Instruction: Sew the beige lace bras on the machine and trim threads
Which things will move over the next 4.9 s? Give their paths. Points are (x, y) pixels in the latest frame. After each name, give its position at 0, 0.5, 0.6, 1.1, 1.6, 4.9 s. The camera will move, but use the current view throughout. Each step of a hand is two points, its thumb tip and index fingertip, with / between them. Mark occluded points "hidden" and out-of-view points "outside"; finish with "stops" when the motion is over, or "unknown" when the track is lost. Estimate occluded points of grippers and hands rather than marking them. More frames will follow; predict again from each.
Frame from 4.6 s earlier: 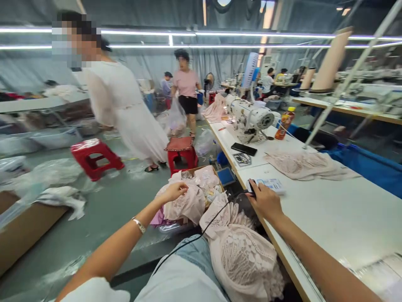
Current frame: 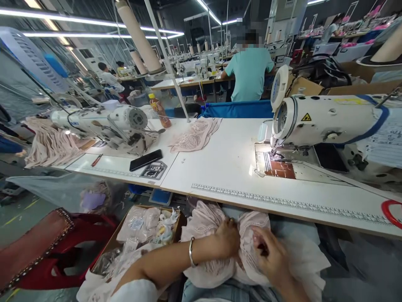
stack of beige lace bras: (242, 247) (222, 237) (220, 233) (220, 233) (220, 233) hidden
beige lace bra: (195, 134) (195, 134) (196, 135) (210, 132) (266, 209) (272, 187)
black thread snips: (262, 248) (269, 238) (273, 233) (302, 198) hidden (272, 179)
left hand: (240, 270)/(236, 238) (202, 147)/(203, 143) (201, 145)/(201, 141) (190, 121)/(194, 111) (206, 160)/(209, 157) unknown
right hand: (256, 235)/(249, 227) (265, 230)/(257, 225) unknown

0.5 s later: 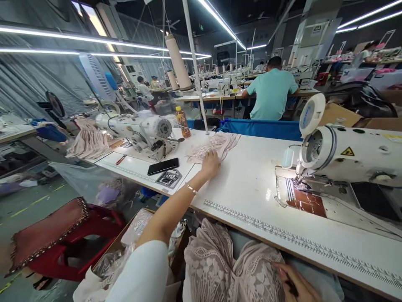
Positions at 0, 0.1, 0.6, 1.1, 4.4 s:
beige lace bra: (212, 148) (212, 148) (231, 150) (287, 247) (294, 219)
black thread snips: (290, 287) (296, 283) (345, 251) hidden (297, 213)
left hand: (219, 162)/(220, 158) (218, 159)/(218, 155) (220, 143)/(226, 134) (223, 177)/(226, 174) unknown

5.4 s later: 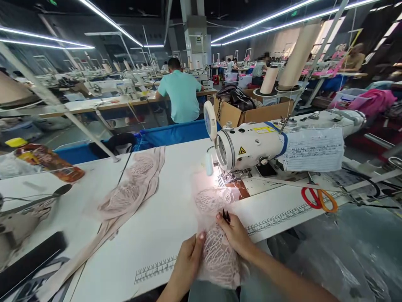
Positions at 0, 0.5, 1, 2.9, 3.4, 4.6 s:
beige lace bra: (217, 235) (214, 224) (213, 224) (212, 229) (244, 217) (235, 215)
black thread snips: (226, 217) (222, 225) (214, 223) (231, 224) (242, 193) (233, 197)
left hand: (208, 231)/(205, 250) (210, 232)/(203, 253) (208, 232)/(203, 256) (169, 186)/(169, 181) (242, 216)/(243, 202) (234, 205)/(229, 193)
right hand: (215, 214)/(223, 226) (212, 224)/(226, 235) (209, 223)/(219, 229) (224, 225)/(224, 228) (245, 190)/(243, 194) (237, 191)/(228, 186)

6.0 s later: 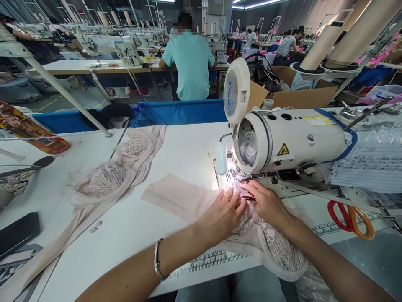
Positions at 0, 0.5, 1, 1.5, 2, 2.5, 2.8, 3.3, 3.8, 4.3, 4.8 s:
beige lace bra: (246, 225) (241, 213) (240, 219) (242, 214) (242, 209) (241, 205) (242, 203) (243, 202) (241, 199) (238, 191) (236, 189)
black thread snips: (248, 198) (241, 192) (256, 222) (252, 202) (251, 198) (249, 194) (252, 195) (254, 198) (257, 198) (253, 194) (253, 194)
left hand: (238, 213)/(242, 200) (227, 199)/(233, 202) (237, 208)/(234, 203) (241, 208)/(240, 204) (241, 209)/(237, 196) (241, 207)/(236, 192) (241, 205)/(237, 192) (242, 206)/(237, 192) (242, 205)/(235, 194) (235, 199)/(236, 185) (223, 189)/(232, 189)
right hand: (252, 195)/(239, 187) (247, 188)/(240, 190) (253, 211)/(258, 219) (258, 201)/(240, 186) (254, 196)/(239, 185) (253, 191)/(238, 187) (256, 189)/(243, 186) (262, 194)/(240, 189) (263, 193)/(242, 188) (259, 193)/(238, 184) (258, 192)/(239, 184)

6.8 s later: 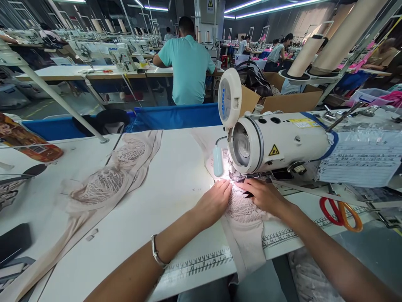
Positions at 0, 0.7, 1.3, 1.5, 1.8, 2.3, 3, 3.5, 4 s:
beige lace bra: (234, 197) (230, 201) (226, 203) (223, 199) (222, 197) (221, 194) (218, 185) (217, 181) (214, 180)
left hand: (225, 194)/(234, 187) (233, 198)/(238, 196) (234, 198)/(236, 197) (232, 193)/(231, 197) (224, 190)/(226, 196) (226, 191)/(228, 194) (226, 191)/(229, 193) (232, 197)/(231, 193) (228, 199)/(235, 194)
right hand: (252, 192)/(235, 185) (252, 191)/(236, 187) (256, 192)/(240, 195) (255, 191)/(237, 192) (255, 191)/(237, 193) (252, 192)/(236, 192) (253, 192)/(236, 191) (251, 192)/(236, 192) (253, 192)/(242, 198)

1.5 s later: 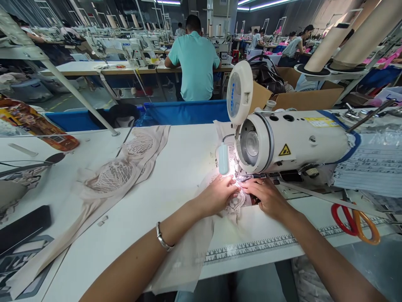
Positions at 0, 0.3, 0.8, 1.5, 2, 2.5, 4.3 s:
beige lace bra: (227, 197) (226, 195) (225, 192) (223, 183) (222, 179) (219, 178) (205, 167)
black thread snips: (254, 200) (255, 202) (254, 202) (254, 199) (253, 201) (257, 202) (272, 180)
left hand: (237, 192)/(235, 196) (229, 188)/(230, 194) (230, 190)/(233, 193) (231, 190)/(234, 191) (236, 196)/(235, 192) (232, 197)/(240, 194) (225, 176)/(231, 173)
right hand: (261, 192)/(242, 191) (260, 192)/(242, 192) (258, 192)/(240, 191) (258, 192)/(241, 191) (257, 192)/(241, 191) (258, 192)/(247, 198) (252, 171)/(250, 169)

